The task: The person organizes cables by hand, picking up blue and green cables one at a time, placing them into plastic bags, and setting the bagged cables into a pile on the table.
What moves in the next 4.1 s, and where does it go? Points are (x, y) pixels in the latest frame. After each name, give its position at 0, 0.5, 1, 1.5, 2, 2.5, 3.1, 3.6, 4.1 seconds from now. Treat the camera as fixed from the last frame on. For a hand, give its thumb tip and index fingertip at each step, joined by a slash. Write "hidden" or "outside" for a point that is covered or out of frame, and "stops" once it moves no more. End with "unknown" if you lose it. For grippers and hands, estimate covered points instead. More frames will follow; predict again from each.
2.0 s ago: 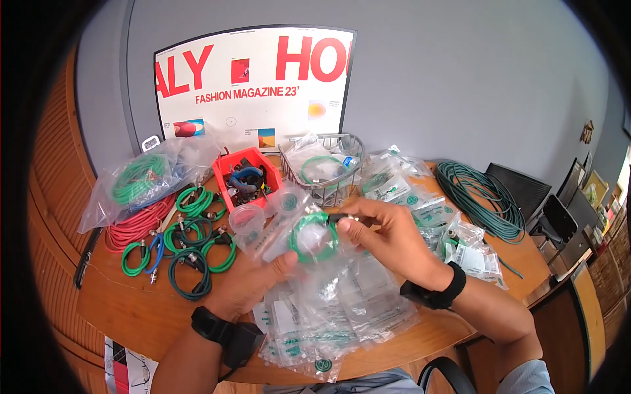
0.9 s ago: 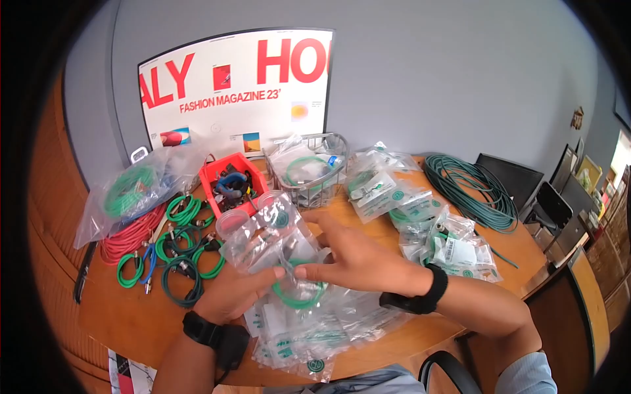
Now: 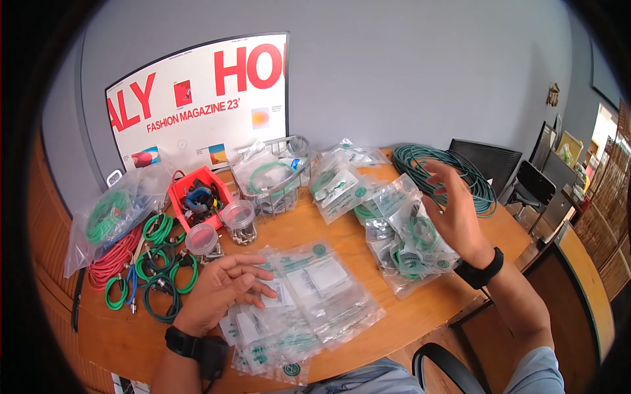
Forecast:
clear plastic zip bag with white label: (332, 291) (322, 286) (293, 262) (265, 263) (267, 264) (272, 262) (269, 262) (282, 264) (271, 268)
left hand: (253, 274)/(262, 261) (266, 289)/(274, 285) (260, 284)/(270, 275) (255, 277)/(258, 269) (258, 282)/(258, 263) (253, 278)/(258, 259) (249, 272)/(255, 251) (257, 282)/(257, 244) (244, 269)/(255, 274)
right hand: (428, 203)/(428, 171) (341, 274)/(337, 243) (328, 249)/(322, 215) (303, 255)/(299, 217) (297, 265)/(292, 235) (300, 270)/(313, 268) (296, 272)/(310, 257) (280, 272)/(290, 216) (300, 246)/(302, 207)

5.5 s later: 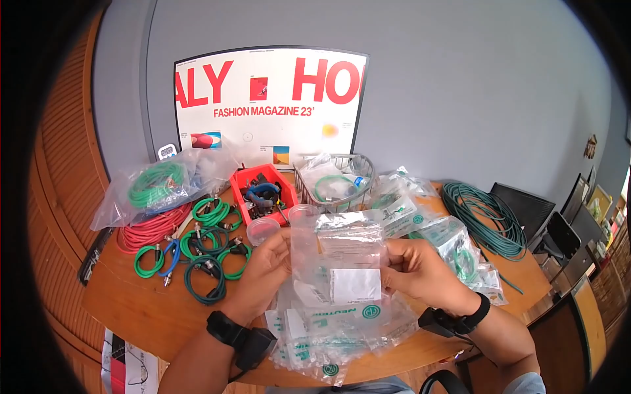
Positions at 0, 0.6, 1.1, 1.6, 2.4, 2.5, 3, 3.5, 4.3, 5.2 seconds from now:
clear plastic zip bag with white label: (338, 271) (337, 280) (336, 279) (327, 277) (328, 322) (329, 322) (315, 302) (310, 281) (318, 290) (318, 290)
dark green coiled cable: (205, 280) (205, 280) (205, 280) (205, 280) (204, 281) (206, 282) (195, 256) (379, 272) (361, 292) (347, 288)
left hand: (294, 248)/(307, 236) (308, 262)/(321, 270) (305, 253)/(323, 255) (301, 248)/(328, 249) (301, 290)/(308, 280) (297, 288)/(305, 277) (291, 267)/(296, 244) (303, 259)/(310, 252) (311, 262)/(322, 253) (289, 239)/(324, 244)
right hand: (377, 270)/(365, 271) (350, 290)/(345, 269) (342, 271)/(354, 216) (323, 270)/(349, 203) (215, 284)/(216, 277) (213, 287)/(216, 283) (193, 245)/(197, 235) (407, 261)/(392, 262) (371, 275)/(364, 271) (357, 276)/(351, 267)

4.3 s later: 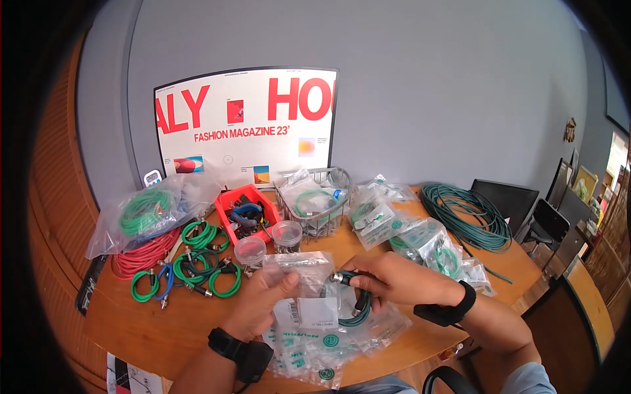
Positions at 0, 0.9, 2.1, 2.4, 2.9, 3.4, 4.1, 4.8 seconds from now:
clear plastic zip bag with white label: (306, 300) (305, 300) (315, 281) (315, 283) (315, 283) (313, 287) (312, 284) (382, 279)
dark green coiled cable: (347, 298) (334, 296) (324, 277) (321, 275) (318, 276) (312, 278) (306, 281) (381, 267)
left hand: (296, 274)/(306, 265) (273, 255)/(307, 257) (277, 258)/(309, 259) (280, 260)/(308, 261) (287, 268)/(308, 260) (310, 295)/(312, 267) (300, 281)/(304, 263) (315, 294)/(325, 270)
right hand: (353, 282)/(347, 278) (340, 283)/(334, 276) (339, 267)/(339, 263) (337, 272)/(337, 267) (331, 268)/(330, 262) (328, 265)/(333, 259) (325, 288)/(327, 258) (392, 270)/(383, 247)

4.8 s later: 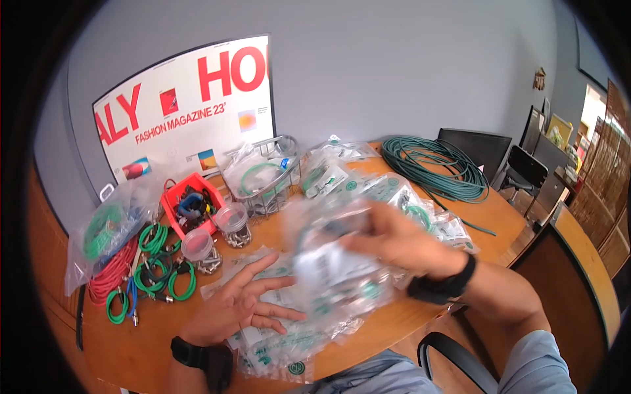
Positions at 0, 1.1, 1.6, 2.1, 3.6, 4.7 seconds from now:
clear plastic zip bag with white label: (335, 254) (428, 230) stops
clear plastic zip bag with white label: hidden (313, 288) (298, 264) (247, 266) (244, 269) (245, 262)
bright green coiled cable: (181, 281) (181, 281) (181, 281) (181, 281) (242, 203) (279, 260)
left hand: (255, 286)/(271, 253) (244, 270)/(258, 273) (257, 284)/(269, 278) (256, 280)/(261, 258) (250, 275)/(255, 267) (250, 275)/(252, 252)
right hand: (343, 243)/(331, 217) (335, 290)/(335, 257) (327, 263)/(311, 230) (286, 255)/(275, 222) (254, 183)/(239, 192) (272, 259)/(275, 241)

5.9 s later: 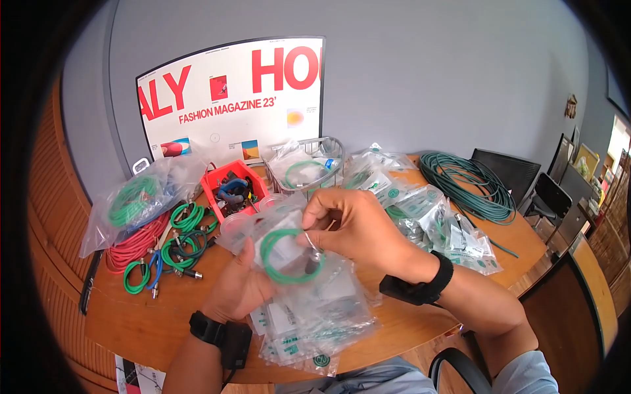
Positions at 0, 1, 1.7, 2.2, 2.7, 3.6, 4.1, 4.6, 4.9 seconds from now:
clear plastic zip bag with white label: (281, 246) (291, 255) (362, 226) (423, 189) (422, 191) (419, 197) stops
bright green coiled cable: (292, 256) (300, 267) (367, 240) (424, 194) stops
clear plastic zip bag with white label: hidden hidden (328, 285) (328, 285) (328, 285) (319, 267) (314, 254) (304, 232) (300, 223)
left hand: (248, 234)/(289, 226) (271, 244)/(274, 221) (283, 251)/(293, 246) (287, 257)/(297, 252) (301, 274)/(309, 269) (283, 252)/(284, 256) (288, 255)/(282, 242) (286, 256)/(285, 245) (291, 264)/(291, 248)
right hand: (306, 238)/(313, 228) (340, 265)/(330, 243) (389, 239)/(388, 223) (437, 182)/(444, 172) (388, 199)/(377, 188) (337, 254)/(325, 229) (326, 229)/(317, 203) (335, 222)/(328, 213) (338, 217)/(326, 175)

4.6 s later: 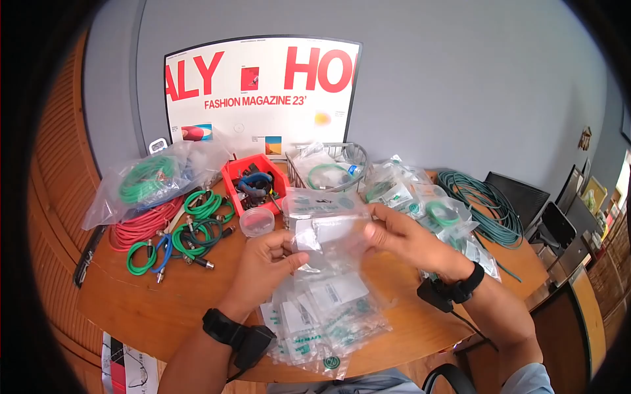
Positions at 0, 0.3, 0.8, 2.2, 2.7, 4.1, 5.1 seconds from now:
clear plastic zip bag with white label: (328, 234) (327, 225) (305, 256) (300, 259) (298, 257) (316, 240) (317, 256)
dark green coiled cable: (204, 233) (204, 233) (204, 233) (367, 226) (334, 263) (318, 250) (321, 259)
left hand: (308, 257)/(308, 245) (313, 265)/(314, 249) (297, 240)/(306, 221) (295, 242)/(298, 234) (299, 242)/(301, 228) (288, 232)/(314, 230) (288, 230)/(319, 230)
right hand: (364, 228)/(355, 219) (369, 224)/(360, 181) (346, 253)/(328, 209) (386, 200)/(378, 191) (340, 242)/(347, 240) (342, 235)/(341, 232) (349, 240)/(344, 232)

